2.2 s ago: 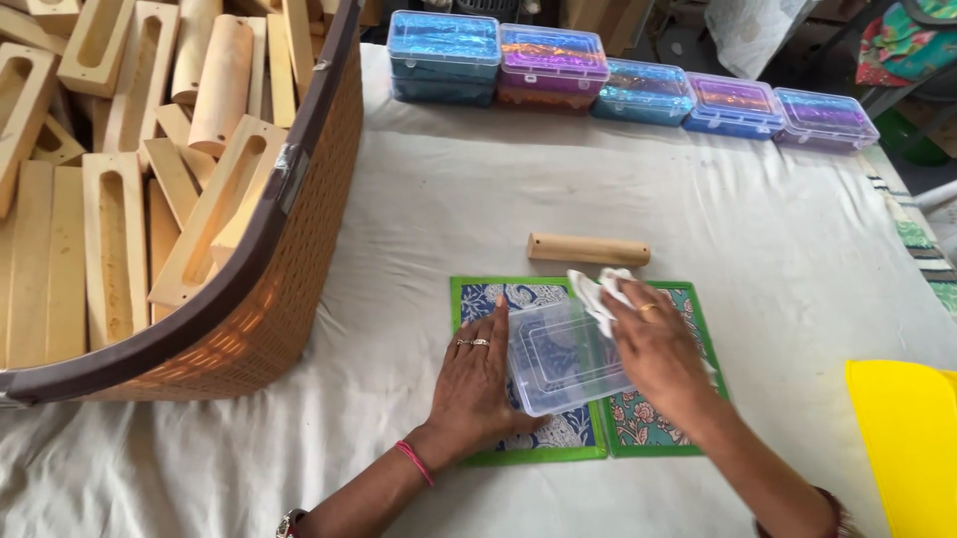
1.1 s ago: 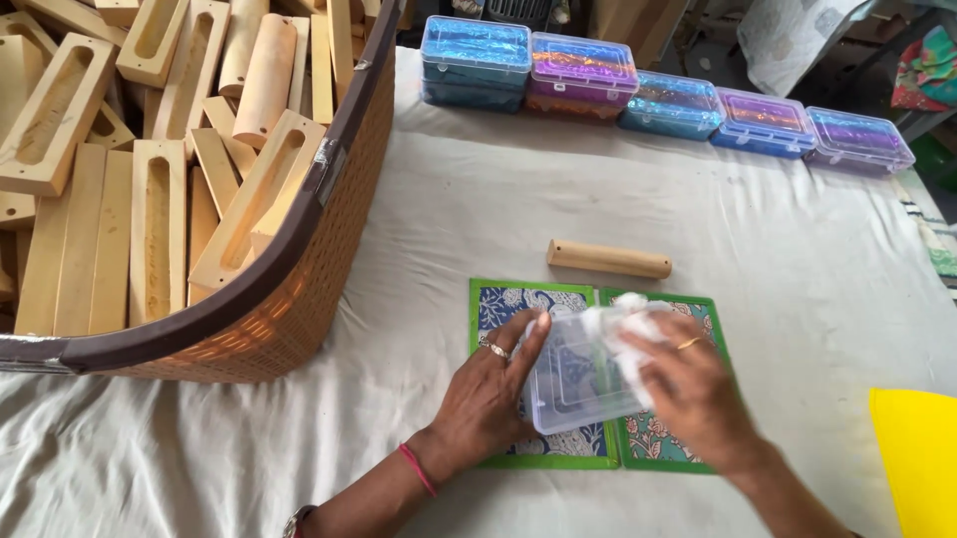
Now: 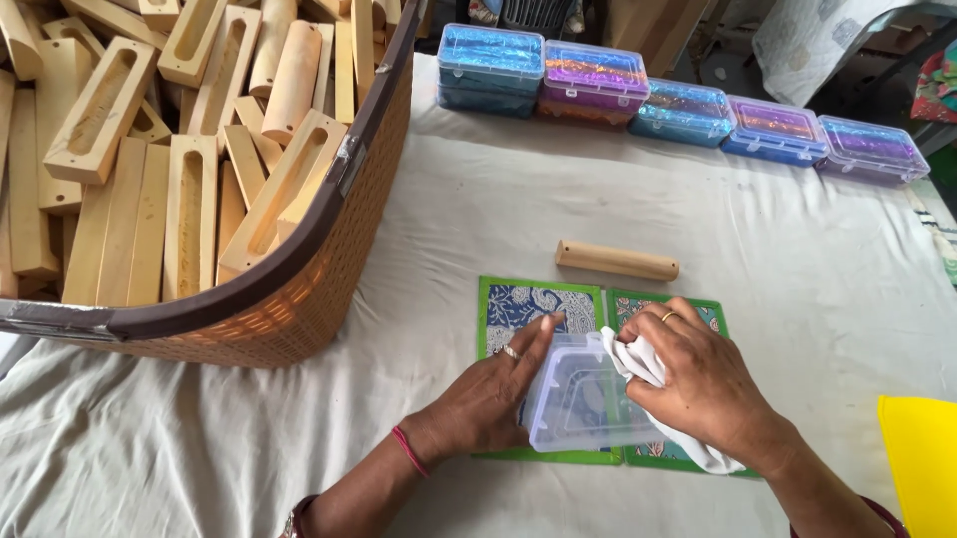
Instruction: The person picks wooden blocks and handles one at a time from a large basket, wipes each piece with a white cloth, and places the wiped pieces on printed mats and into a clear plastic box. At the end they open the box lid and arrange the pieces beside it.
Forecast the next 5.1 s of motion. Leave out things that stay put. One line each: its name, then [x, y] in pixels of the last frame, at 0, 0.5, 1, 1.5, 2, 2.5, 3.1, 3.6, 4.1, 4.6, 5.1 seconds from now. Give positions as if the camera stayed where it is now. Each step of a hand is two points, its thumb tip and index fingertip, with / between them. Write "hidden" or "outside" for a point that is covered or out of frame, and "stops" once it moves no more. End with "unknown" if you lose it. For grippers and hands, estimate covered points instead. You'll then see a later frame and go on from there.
clear plastic box with hinged lid: [592, 393] [604, 351] [593, 354] [603, 361] [616, 346] [584, 377] [569, 360] [567, 408] [550, 387] [549, 370] [556, 382]
white cloth: [643, 374] [622, 380] [582, 409] [664, 439] [742, 357] [670, 309] [682, 305] [512, 300] [561, 279] [579, 307] [593, 269]
left hand: [542, 437]/[545, 315] [552, 366]/[556, 328] [555, 386]/[552, 328] [538, 356]/[548, 335] [485, 297]/[479, 251] [505, 305]/[515, 304] [497, 307]/[517, 312] [483, 311]/[518, 308] [477, 309]/[504, 277] [464, 303]/[490, 271] [481, 313]/[513, 285]
right hand: [643, 375]/[630, 335] [611, 386]/[616, 366] [575, 421]/[563, 380] [672, 441]/[664, 418] [727, 368]/[748, 357] [651, 348]/[659, 327] [675, 288]/[706, 250] [517, 352]/[501, 305] [567, 319]/[556, 287] [591, 335]/[574, 310] [598, 302]/[579, 273]

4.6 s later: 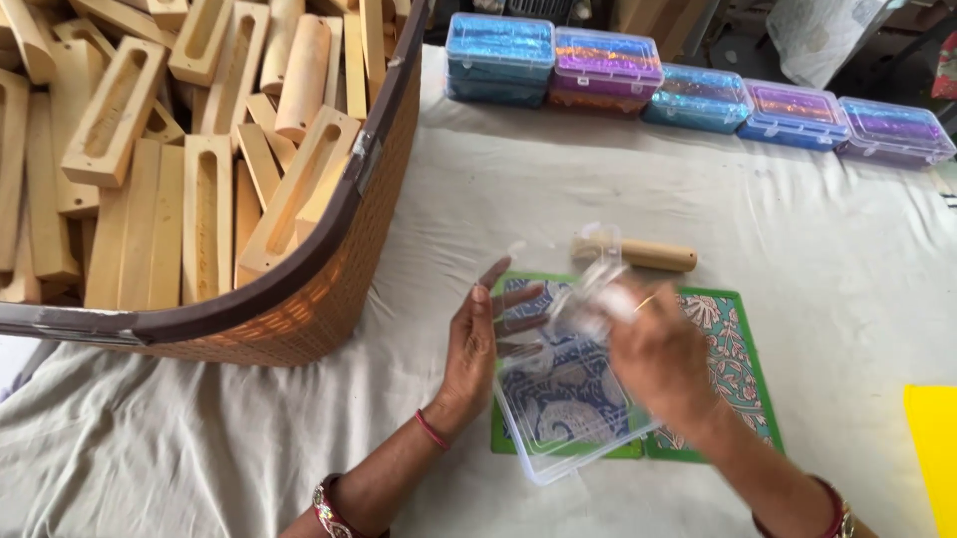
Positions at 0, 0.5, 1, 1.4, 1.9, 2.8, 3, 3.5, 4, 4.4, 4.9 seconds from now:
clear plastic box with hinged lid: [565, 359] [573, 370] [572, 342] [570, 357] [573, 347] [535, 296] [543, 286] [552, 298] [536, 290] [542, 290] [583, 310]
white cloth: [595, 296] [609, 256] [516, 319] [625, 248] [535, 328] [571, 312] [523, 334] [535, 329] [547, 323] [521, 367] [555, 333]
left hand: [479, 292]/[505, 260] [497, 302]/[528, 274] [477, 292]/[510, 265] [489, 301]/[527, 279] [491, 298]/[527, 273] [494, 289]/[523, 286] [482, 294]/[519, 289] [503, 315]/[532, 307] [483, 309]/[522, 292] [491, 314]/[522, 304] [551, 347]/[556, 303]
right hand: [607, 323]/[590, 298] [614, 290]/[595, 261] [518, 354]/[508, 336] [620, 278]/[618, 261] [539, 356]/[541, 334] [577, 337]/[566, 310] [526, 375]/[493, 346] [573, 322]/[571, 291] [542, 346]/[536, 313] [533, 411]/[507, 392] [584, 327]/[585, 318]

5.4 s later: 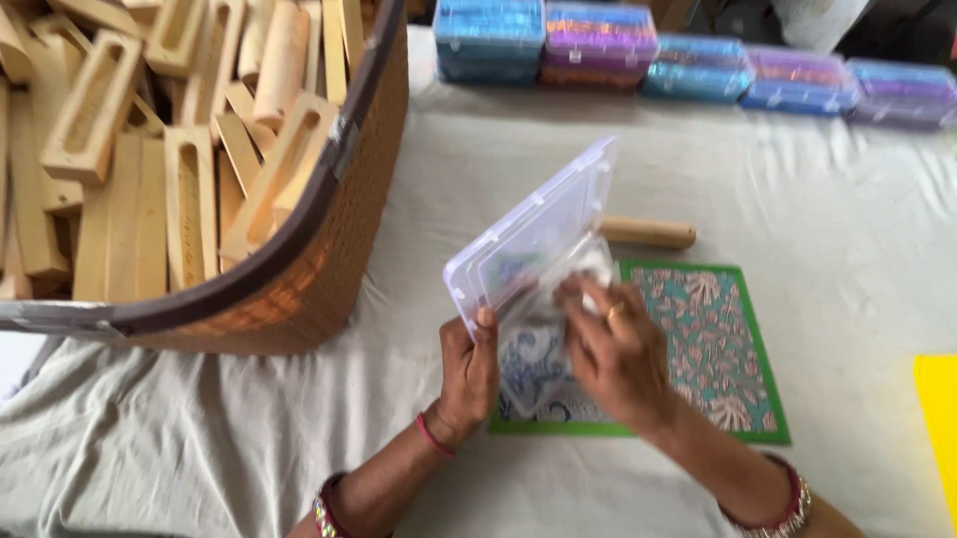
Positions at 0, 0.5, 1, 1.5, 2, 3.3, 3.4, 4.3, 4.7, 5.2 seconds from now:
clear plastic box with hinged lid: [538, 276] [547, 292] [546, 277] [542, 289] [553, 285] [522, 287] [504, 274] [535, 306] [518, 301] [521, 297]
white cloth: [583, 279] [564, 359] [580, 312] [596, 260] [532, 360] [550, 397] [617, 325] [600, 337] [624, 374] [549, 410]
left hand: [492, 308]/[524, 292] [499, 318]/[523, 293] [493, 314]/[525, 287] [506, 311]/[522, 297] [507, 322]/[527, 294] [449, 286]/[499, 274] [425, 278]/[481, 270] [437, 277]/[486, 290] [424, 279]/[471, 283] [424, 290]/[465, 280]
right hand: [561, 337]/[549, 310] [564, 322]/[571, 303] [513, 370]/[498, 339] [580, 298]/[565, 274] [537, 388]/[527, 362] [566, 370]/[545, 356] [638, 314]/[620, 295] [630, 296]/[600, 278] [643, 346]/[635, 314] [561, 401]/[560, 369]

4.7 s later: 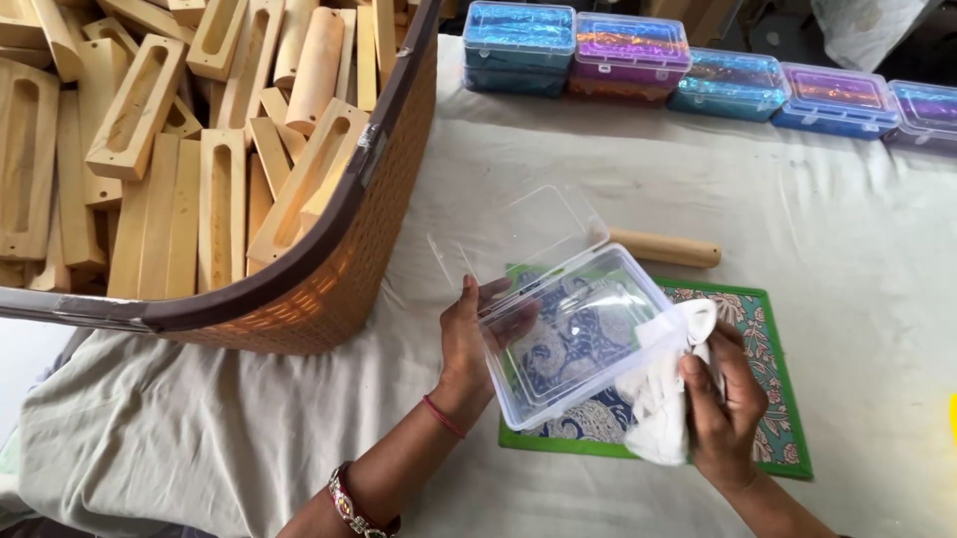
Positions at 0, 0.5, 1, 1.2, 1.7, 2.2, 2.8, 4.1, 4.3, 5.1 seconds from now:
clear plastic box with hinged lid: [556, 306] [559, 303] [592, 292] [567, 274] [613, 282] [615, 331] [617, 325] [516, 295] [516, 292] [610, 294]
white cloth: [665, 386] [583, 416] [604, 343] [573, 354] [642, 330] [805, 372] hidden [858, 317] stops
rounded wooden block: [661, 248] [661, 248] [661, 248] [661, 248] [661, 248] [661, 248] [661, 248] [651, 238] [645, 238] [607, 318]
left hand: [466, 278]/[510, 286] [464, 289]/[503, 283] [522, 317]/[540, 297] [523, 317]/[554, 309] [556, 326]/[583, 320] [560, 289]/[572, 291] [535, 287]/[561, 290] [451, 256]/[425, 224] [452, 260]/[429, 233] [538, 237]/[541, 229]
right hand: [684, 359]/[677, 327] [596, 409]/[597, 376] [590, 377]/[575, 354] [555, 381]/[545, 360] [634, 350]/[626, 325] [822, 357]/[823, 326] [557, 388]/[544, 365] [670, 254]/[672, 206] [648, 259]/[643, 213] [623, 351]/[614, 303]

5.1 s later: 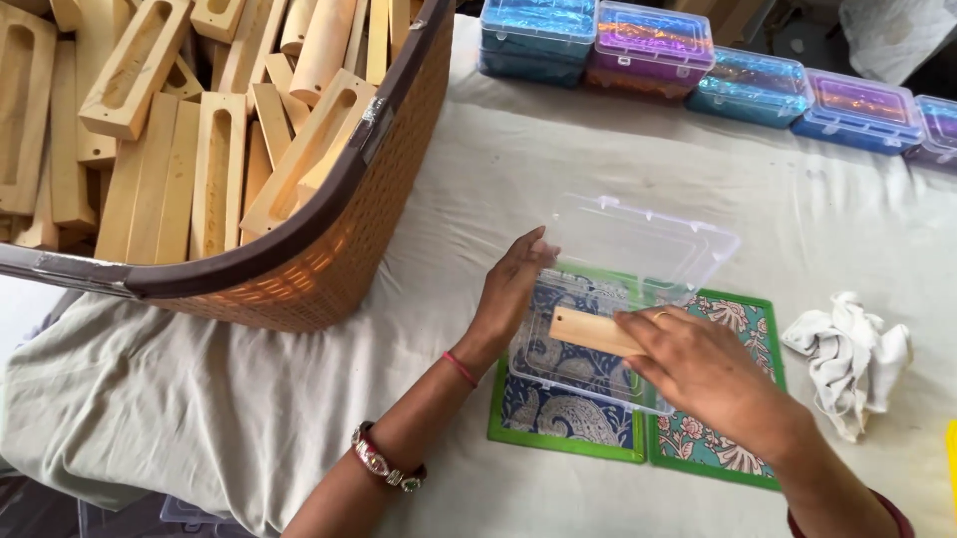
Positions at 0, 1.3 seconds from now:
clear plastic box with hinged lid: [613, 306] [574, 162]
rounded wooden block: [610, 335] [704, 289]
left hand: [543, 242]/[545, 232] [533, 188]/[526, 152]
right hand: [622, 366]/[616, 315] [704, 313]/[706, 270]

